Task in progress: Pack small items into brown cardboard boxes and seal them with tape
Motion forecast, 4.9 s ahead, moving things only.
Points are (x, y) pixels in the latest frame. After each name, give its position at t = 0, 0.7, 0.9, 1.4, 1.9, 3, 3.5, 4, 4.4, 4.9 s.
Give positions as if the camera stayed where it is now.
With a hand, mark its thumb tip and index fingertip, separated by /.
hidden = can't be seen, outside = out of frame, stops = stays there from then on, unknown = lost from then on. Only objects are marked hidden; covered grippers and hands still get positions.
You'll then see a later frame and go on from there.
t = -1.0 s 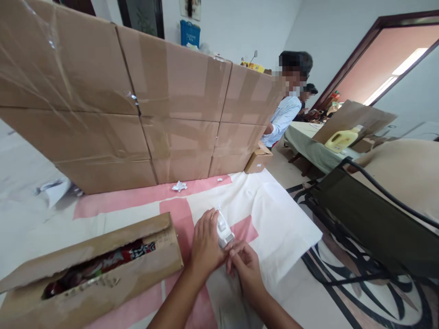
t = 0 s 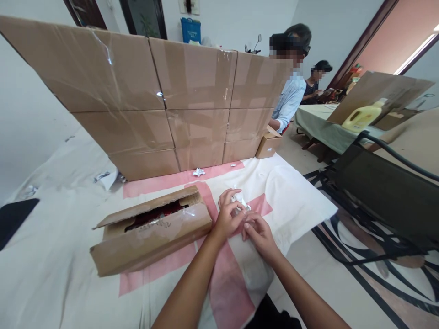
brown cardboard box with red contents: (152, 230) (152, 230) (152, 230) (164, 223) (162, 219) (157, 220) (157, 219) (129, 232) stops
strip of clear tape: (246, 216) (216, 210) (205, 208) (169, 201) (178, 203) (190, 204) (191, 205) (167, 217) stops
left hand: (243, 210)/(245, 214) (252, 221)/(257, 219) (254, 227)/(258, 226) (166, 187)/(163, 203) (172, 192)/(170, 185) (185, 193)/(180, 194) (189, 200)/(182, 192) (151, 201)/(153, 191) (137, 196)/(141, 188) (157, 188)/(162, 184)
right hand: (246, 225)/(246, 223) (249, 221)/(248, 222) (249, 225)/(249, 215) (191, 211)/(193, 179) (191, 212)/(193, 183) (192, 212)/(195, 184) (198, 221)/(195, 181) (198, 177)/(201, 170) (199, 177)/(199, 172) (192, 174)/(194, 174)

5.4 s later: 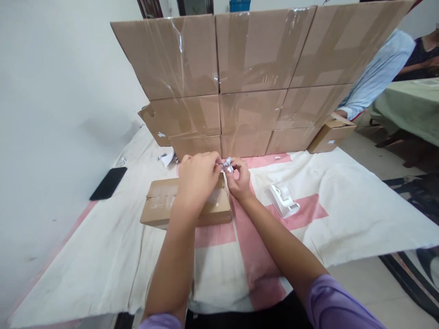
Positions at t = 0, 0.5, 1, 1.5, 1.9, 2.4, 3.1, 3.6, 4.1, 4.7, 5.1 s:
crumpled white sticker sheet: (228, 165) (233, 169) (235, 169) (244, 161) (246, 162) (236, 166) stops
small white sticker label: hidden hidden hidden (231, 170) (222, 166) (223, 168) (221, 168) (214, 156) (184, 151) (220, 159) (229, 195)
left hand: (218, 164)/(220, 168) (219, 166)/(220, 174) (225, 168)/(225, 175) (222, 168)/(221, 175) (215, 165)/(216, 171) (216, 166)/(218, 173) (217, 165)/(217, 171) (206, 157)/(207, 160) (180, 152)/(179, 156) (207, 162)/(211, 164) (191, 168)/(190, 170)
right hand: (226, 170)/(229, 167) (225, 169)/(228, 164) (231, 162)/(232, 171) (243, 154)/(241, 159) (242, 164)/(244, 160) (245, 162)/(241, 158) (222, 170)/(222, 167) (230, 163)/(232, 165) (243, 162)/(239, 161) (224, 161)/(222, 168) (234, 199)/(232, 202)

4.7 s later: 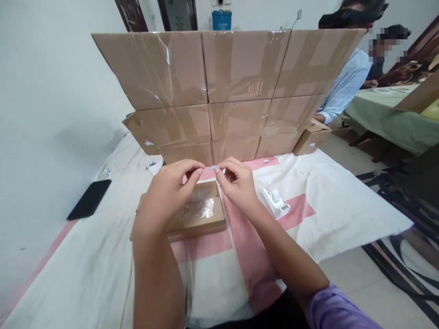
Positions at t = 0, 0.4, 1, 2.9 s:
brown cardboard box with red contents: (184, 213) (185, 211) (191, 212) (322, 151)
small white sticker label: (213, 168) (223, 201) hidden hidden
left hand: (200, 172)/(204, 173) (183, 177)/(182, 179) (201, 184)/(196, 190) (142, 205)/(142, 205)
right hand: (217, 170)/(216, 177) (228, 205)/(226, 208) (222, 215)/(216, 197) unknown

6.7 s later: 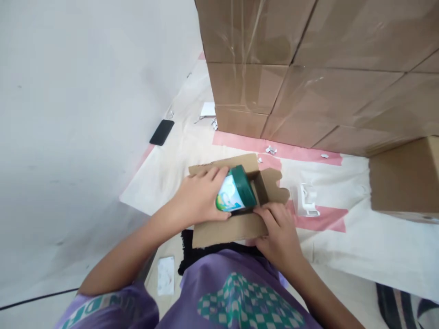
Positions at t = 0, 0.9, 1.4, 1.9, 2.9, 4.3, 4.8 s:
brown cardboard box with tabbed flaps: (233, 203) (232, 197) (232, 196) (228, 195) (219, 199) (223, 191) (230, 169)
green bottle: (232, 190) (242, 194) (239, 195) (233, 195) (228, 192) (236, 179) (236, 179)
left hand: (226, 213)/(228, 169) (237, 205)/(258, 187) (231, 198)/(234, 179) (211, 188)/(209, 184) (214, 213)/(208, 197) (175, 194)/(196, 178) (198, 172)/(198, 159)
right hand: (263, 229)/(254, 214) (252, 227)/(249, 219) (261, 228)/(252, 213) (255, 222)/(252, 201) (247, 226)/(251, 207) unknown

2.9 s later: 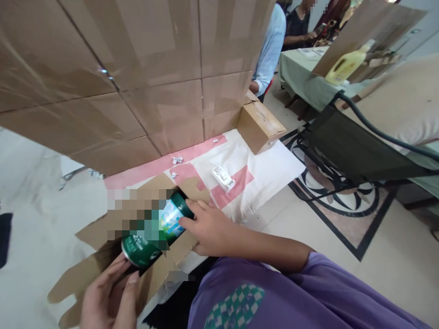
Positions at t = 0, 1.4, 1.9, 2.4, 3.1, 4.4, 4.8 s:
brown cardboard box with tabbed flaps: (137, 251) (129, 243) (131, 211) (135, 222) (137, 230) stops
green bottle: (158, 228) (157, 210) (157, 210) (157, 210) hidden hidden hidden
left hand: (141, 271)/(128, 260) (46, 322)/(93, 257) (90, 248)/(84, 232) (104, 242)/(84, 222) (102, 242)/(103, 234) (232, 187)/(221, 163) (232, 186)/(221, 164)

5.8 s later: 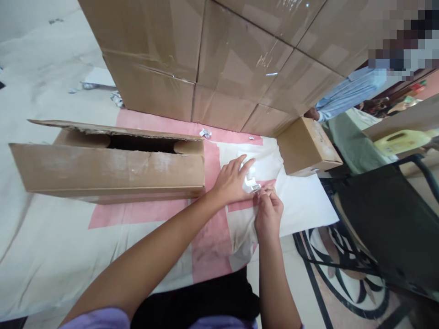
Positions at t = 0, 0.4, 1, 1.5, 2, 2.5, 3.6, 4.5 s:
brown cardboard box with tabbed flaps: (115, 164) (115, 164) (115, 164) (115, 164) (115, 164) (115, 164) (115, 164) (149, 154)
strip of clear tape: hidden hidden hidden (257, 192) (257, 193) (257, 194) (269, 196) (187, 158)
left hand: (253, 192)/(253, 159) (253, 191)/(253, 160) (251, 191)/(253, 160) (251, 190)/(253, 161) (250, 191)/(252, 160) (250, 193)/(252, 161) (268, 200)/(266, 202) (180, 159)/(173, 163)

